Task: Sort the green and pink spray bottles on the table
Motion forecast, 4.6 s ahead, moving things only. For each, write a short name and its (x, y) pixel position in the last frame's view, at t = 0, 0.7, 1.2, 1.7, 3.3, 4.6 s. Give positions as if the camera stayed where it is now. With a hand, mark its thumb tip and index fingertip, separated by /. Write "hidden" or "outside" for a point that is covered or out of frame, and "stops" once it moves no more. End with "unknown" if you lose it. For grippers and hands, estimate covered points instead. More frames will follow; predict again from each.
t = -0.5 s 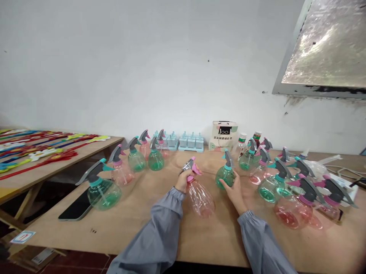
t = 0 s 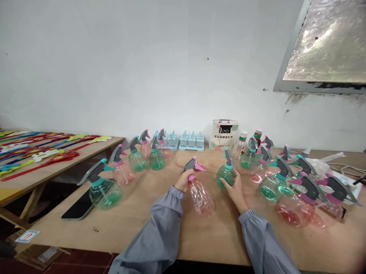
pink spray bottle: (198, 193) (192, 189) (147, 177) (146, 173) (148, 169) (148, 169)
green spray bottle: (226, 173) (226, 173) (226, 173) (226, 174) (198, 196) (193, 196)
pink spray bottle: (297, 208) (297, 208) (297, 208) (297, 208) (234, 191) (225, 180)
left hand: (196, 173)/(200, 168) (193, 169)/(195, 165) (152, 159)/(149, 158) (150, 155)/(123, 152) (195, 173)/(197, 170) (194, 174)/(196, 172)
right hand: (222, 179)/(232, 169) (222, 179)/(232, 169) (221, 178)/(232, 169) (220, 180)/(231, 171) (230, 191)/(235, 181) (221, 178)/(229, 171)

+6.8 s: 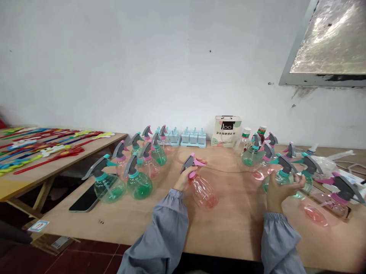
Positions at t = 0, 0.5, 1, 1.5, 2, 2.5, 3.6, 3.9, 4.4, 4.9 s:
pink spray bottle: (201, 187) (198, 189) (198, 190) (197, 190) (190, 182) (187, 165) (180, 140) stops
green spray bottle: (277, 179) (240, 176) (237, 176) (237, 176) (237, 176) (237, 176) (211, 177) (202, 181) (198, 188) (198, 188)
left hand: (198, 167)/(200, 161) (194, 169)/(195, 167) (194, 169)/(196, 165) (195, 169)/(197, 165) (197, 166)/(195, 160) (191, 168)/(184, 164) unknown
right hand: (271, 171)/(302, 175) (234, 171)/(246, 168) (233, 172)/(244, 168) (234, 173)/(243, 168) (234, 173)/(243, 168) (233, 174)/(241, 168) (206, 184)/(213, 172) (223, 176)/(234, 165) (251, 165)/(271, 164) (250, 166)/(268, 164)

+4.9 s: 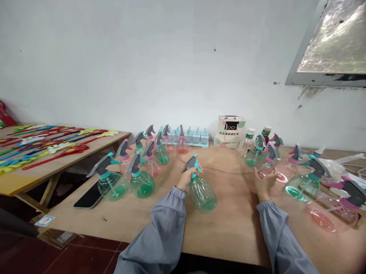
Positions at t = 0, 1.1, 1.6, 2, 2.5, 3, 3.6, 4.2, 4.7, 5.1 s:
green spray bottle: (201, 190) (179, 164) (181, 153) stops
pink spray bottle: (266, 167) (265, 167) (249, 173) (236, 178) (202, 187) (198, 192) (196, 190) (198, 191) (199, 195) (182, 178)
green spray bottle: (254, 155) (254, 155) (254, 155) (254, 155) (254, 155) (253, 155) (222, 177) stops
left hand: (198, 171)/(200, 168) (184, 150)/(182, 150) (189, 141)/(177, 132) (204, 157)/(193, 142) (210, 168)/(206, 159) (201, 166)/(205, 164) (195, 169)/(196, 167) (192, 170)/(193, 168) (195, 171)/(197, 168) (186, 157)/(184, 158)

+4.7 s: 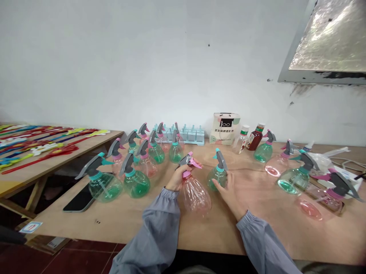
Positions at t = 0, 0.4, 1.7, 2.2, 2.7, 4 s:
pink spray bottle: (195, 192) (178, 175) (172, 163) stops
green spray bottle: (218, 175) (218, 175) (204, 184) (199, 187) (197, 188) (195, 193)
pink spray bottle: (321, 202) (321, 202) (321, 202) (321, 202) (254, 189) (226, 183)
left hand: (191, 168)/(193, 165) (182, 155)/(180, 156) (213, 171)/(208, 160) (198, 164)/(199, 159) (197, 164)/(200, 158) (200, 167)/(200, 171)
right hand: (214, 179)/(222, 170) (214, 179)/(222, 170) (218, 193)/(225, 177) unknown

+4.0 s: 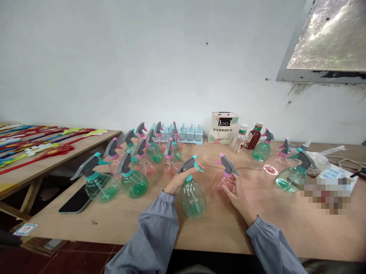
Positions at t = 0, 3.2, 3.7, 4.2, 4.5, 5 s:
green spray bottle: (193, 193) (160, 183) stops
pink spray bottle: (225, 182) (200, 191) (200, 192) (197, 188) (196, 186) (198, 177)
green spray bottle: (293, 175) (236, 176) stops
right hand: (222, 185)/(227, 174) (234, 170)/(238, 169) stops

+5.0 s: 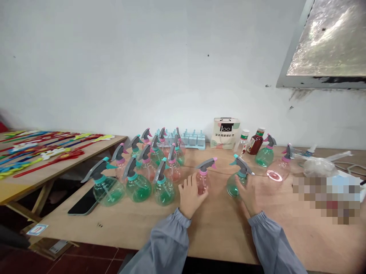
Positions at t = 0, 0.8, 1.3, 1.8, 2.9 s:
pink spray bottle: (200, 182) (195, 147) stops
green spray bottle: (238, 181) (235, 183) (223, 183) (204, 187) (203, 192)
pink spray bottle: (280, 167) (280, 167) (280, 167) hidden (234, 180)
left hand: (204, 188)/(196, 174) (199, 151)/(191, 147) (224, 172)/(216, 155) (213, 176)/(212, 163) (200, 174)/(202, 172)
right hand: (236, 176)/(239, 175) (236, 180)/(236, 176) (218, 184)/(227, 175) unknown

